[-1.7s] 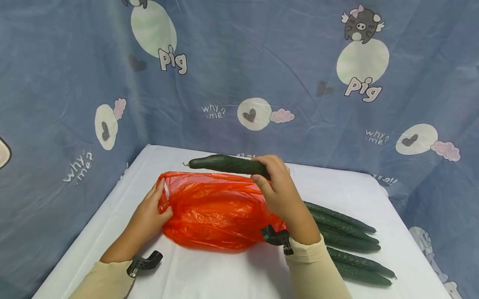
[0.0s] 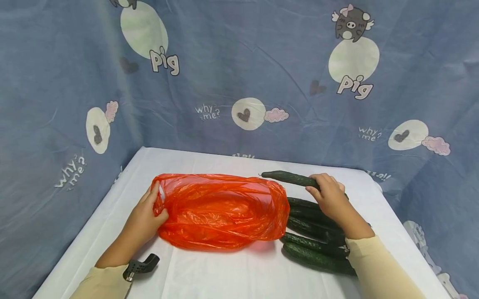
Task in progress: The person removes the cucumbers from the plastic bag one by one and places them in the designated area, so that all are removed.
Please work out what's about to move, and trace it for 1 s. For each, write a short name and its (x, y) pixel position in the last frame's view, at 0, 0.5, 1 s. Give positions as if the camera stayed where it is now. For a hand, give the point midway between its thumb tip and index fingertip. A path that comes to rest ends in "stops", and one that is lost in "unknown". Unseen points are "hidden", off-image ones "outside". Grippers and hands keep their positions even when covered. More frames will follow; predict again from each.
dark green cucumber: (305, 181) (312, 188) (319, 193)
right hand: (300, 183) (305, 188) (305, 192)

